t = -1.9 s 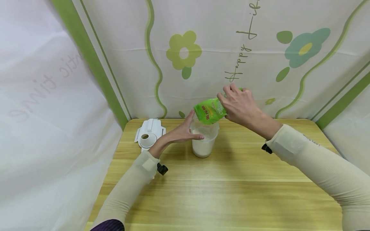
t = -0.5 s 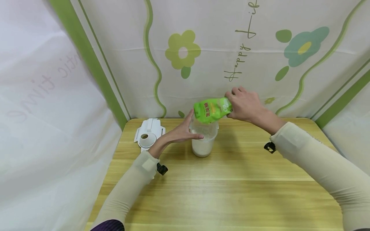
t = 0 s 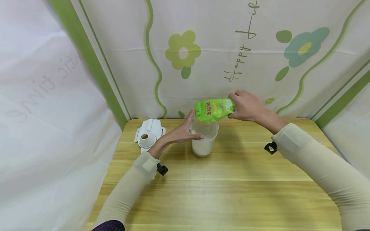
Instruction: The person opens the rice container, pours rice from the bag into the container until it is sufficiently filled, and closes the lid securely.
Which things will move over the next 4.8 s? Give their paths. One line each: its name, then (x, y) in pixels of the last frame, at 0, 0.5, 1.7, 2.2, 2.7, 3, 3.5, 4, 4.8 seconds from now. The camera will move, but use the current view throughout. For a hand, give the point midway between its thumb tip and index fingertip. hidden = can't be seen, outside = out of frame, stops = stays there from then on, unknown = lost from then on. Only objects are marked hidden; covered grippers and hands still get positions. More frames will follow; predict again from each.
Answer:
green rice bag: (219, 108) (222, 107) (231, 108) (238, 108) (245, 108) (249, 109) (254, 112) (261, 115) (269, 122)
right hand: (231, 109) (232, 110) (242, 110) (247, 110) (254, 111) (259, 112) (265, 113) (270, 117) (279, 124)

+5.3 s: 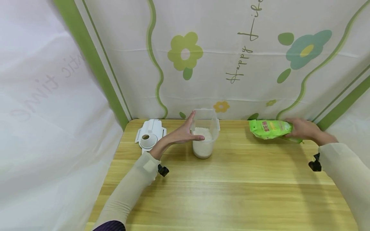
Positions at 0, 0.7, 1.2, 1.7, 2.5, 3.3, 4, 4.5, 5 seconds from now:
green rice bag: (273, 129) (275, 134) (276, 134) (275, 134) (274, 136) (273, 140) stops
left hand: (199, 123) (199, 123) (199, 122) (200, 122) (200, 123) (199, 123) (200, 122) (194, 120) (186, 119)
right hand: (285, 131) (287, 136) (286, 138) (282, 138) (281, 137) (278, 132) (268, 128) (258, 128) (245, 130)

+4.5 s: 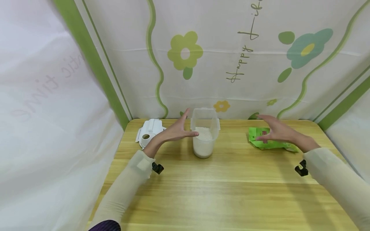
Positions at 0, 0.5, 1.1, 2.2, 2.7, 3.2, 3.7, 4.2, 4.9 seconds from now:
left hand: (194, 120) (186, 118) (173, 115) (153, 118) (149, 120) (149, 122) (150, 124) (153, 126) (154, 126)
right hand: (258, 128) (245, 129) unknown

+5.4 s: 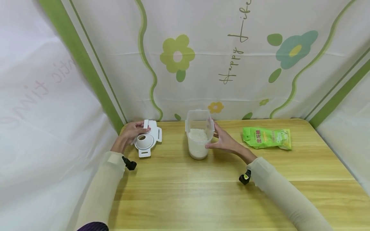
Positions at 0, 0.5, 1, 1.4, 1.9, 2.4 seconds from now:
white container lid with spout: (147, 136) (150, 132) (156, 126) (161, 122) (169, 119) (178, 120)
left hand: (147, 126) (149, 122) (155, 115) (160, 111) (169, 108) (179, 108)

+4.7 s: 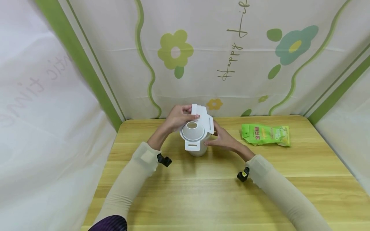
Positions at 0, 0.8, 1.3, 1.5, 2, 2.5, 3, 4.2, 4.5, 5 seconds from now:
left hand: (198, 113) (201, 111) (202, 113) (202, 111) (200, 109) (196, 109) (188, 112) (190, 117) stops
right hand: (205, 130) (206, 132) (206, 130) (207, 129) (210, 125) (214, 121) (213, 119) (209, 120) stops

